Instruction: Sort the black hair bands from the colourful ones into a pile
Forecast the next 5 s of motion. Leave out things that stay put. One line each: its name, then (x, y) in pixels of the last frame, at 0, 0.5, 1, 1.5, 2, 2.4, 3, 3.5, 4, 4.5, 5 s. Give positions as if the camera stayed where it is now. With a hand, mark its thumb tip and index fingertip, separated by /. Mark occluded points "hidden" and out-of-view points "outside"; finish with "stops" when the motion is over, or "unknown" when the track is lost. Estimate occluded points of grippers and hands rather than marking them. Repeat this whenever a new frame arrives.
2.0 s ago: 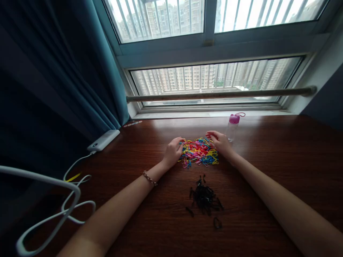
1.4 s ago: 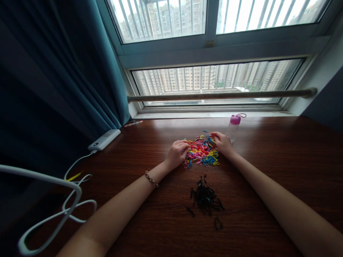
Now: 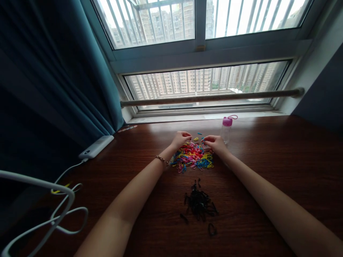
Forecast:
black hair band: (191, 138) (185, 150) (199, 184) (199, 185) hidden hidden hidden hidden hidden hidden hidden
black hair band: hidden hidden hidden hidden hidden hidden hidden hidden (184, 157) (199, 189) hidden
left hand: (193, 137)/(192, 137) (186, 151)/(185, 151) (197, 185)/(195, 185) (195, 185)/(194, 185) (185, 157)/(188, 156) (188, 159)/(193, 152) (185, 155)/(189, 149) (186, 157)/(187, 155) (184, 159)/(186, 160) (196, 194)/(196, 195) (194, 198)/(195, 197)
right hand: (203, 142)/(202, 141) (203, 139)/(201, 139) (204, 143)/(203, 144) (199, 149)/(198, 148) (201, 148)/(199, 148) (199, 144)/(196, 145) (199, 142)/(195, 145) (190, 154)/(188, 157) (207, 147)/(203, 145) (204, 150)/(203, 149) (201, 146)/(200, 145)

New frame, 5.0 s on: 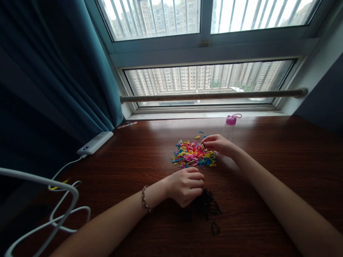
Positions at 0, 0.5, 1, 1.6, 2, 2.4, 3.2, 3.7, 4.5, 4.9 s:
black hair band: hidden hidden hidden hidden hidden (212, 140) (199, 192) hidden hidden hidden
left hand: (197, 196)/(198, 196) (193, 174)/(199, 168) (189, 162)/(195, 158) (183, 151)/(185, 145) (179, 148)/(179, 146) (179, 148)/(180, 146) (181, 148)/(181, 146) (179, 153)/(177, 151) (175, 144)/(175, 145) (180, 150)/(183, 147)
right hand: (204, 144)/(202, 144) (203, 165)/(198, 167) (215, 141)/(208, 139) (211, 140)/(210, 138) (207, 138)/(207, 135) (213, 140)/(211, 141) (205, 196)/(202, 195) (202, 152)/(196, 152) (207, 148)/(203, 147) (207, 149)/(203, 148)

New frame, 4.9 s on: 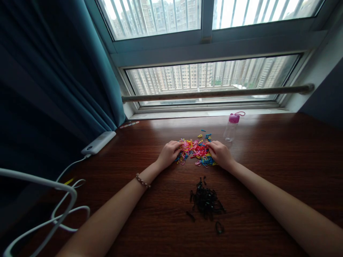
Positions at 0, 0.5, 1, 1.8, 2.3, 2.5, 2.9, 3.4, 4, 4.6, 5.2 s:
black hair band: hidden hidden hidden hidden (195, 136) (195, 145) (199, 186) hidden hidden hidden hidden
black hair band: hidden hidden hidden hidden hidden (174, 152) (174, 149) (203, 177) (200, 177) stops
left hand: (182, 149)/(185, 146) (179, 146)/(178, 142) (177, 143)/(178, 139) (173, 146)/(174, 146) (175, 154)/(175, 153) (175, 153)/(174, 152) (175, 151)/(175, 151) (205, 177)/(206, 176) (193, 160)/(196, 152) (197, 169)/(206, 158) (196, 168)/(202, 162)
right hand: (209, 148)/(205, 147) (209, 148)/(205, 147) (209, 148)/(205, 147) (196, 140)/(190, 140) (196, 137)/(191, 137) (195, 147)/(195, 146) (199, 190)/(200, 189) (208, 152)/(202, 144) (214, 147)/(211, 143) (212, 148)/(207, 143) (211, 148)/(207, 143)

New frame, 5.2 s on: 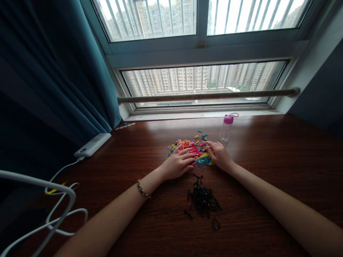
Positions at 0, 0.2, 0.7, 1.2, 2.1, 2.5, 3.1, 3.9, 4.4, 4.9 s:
left hand: (193, 168)/(198, 162) (193, 167)/(198, 162) (191, 164)/(192, 162) (192, 169)/(192, 167) (201, 198)/(204, 188) (180, 150)/(181, 143) (181, 148)/(180, 146) (178, 144)/(180, 145) (186, 154)/(191, 153) (182, 149)/(181, 143)
right hand: (208, 149)/(203, 144) (204, 152)/(202, 154) (196, 169)/(190, 169) (204, 151)/(200, 153) (214, 140)/(209, 149) (193, 176)/(203, 189) (204, 158)/(201, 158) (206, 154)/(199, 153) (197, 171)/(188, 163) (198, 167)/(191, 163)

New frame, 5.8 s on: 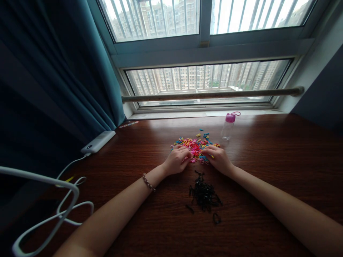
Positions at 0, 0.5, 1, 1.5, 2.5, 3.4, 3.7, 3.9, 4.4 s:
black hair band: hidden (201, 156) (196, 174) hidden hidden hidden hidden hidden hidden
left hand: (191, 158)/(191, 160) (189, 154)/(193, 153) (191, 156)/(194, 154) (206, 187)/(208, 187) (175, 145)/(178, 145) (178, 142)/(177, 141) (178, 142)/(176, 142) (177, 143)/(176, 143) (181, 150)/(181, 150)
right hand: (204, 154)/(200, 155) (201, 158)/(200, 160) (202, 172)/(195, 177) (207, 149)/(208, 151) (198, 146)/(192, 144) (205, 140)/(199, 141) (195, 148)/(188, 146) (186, 161)/(180, 150) (188, 151)/(185, 152)

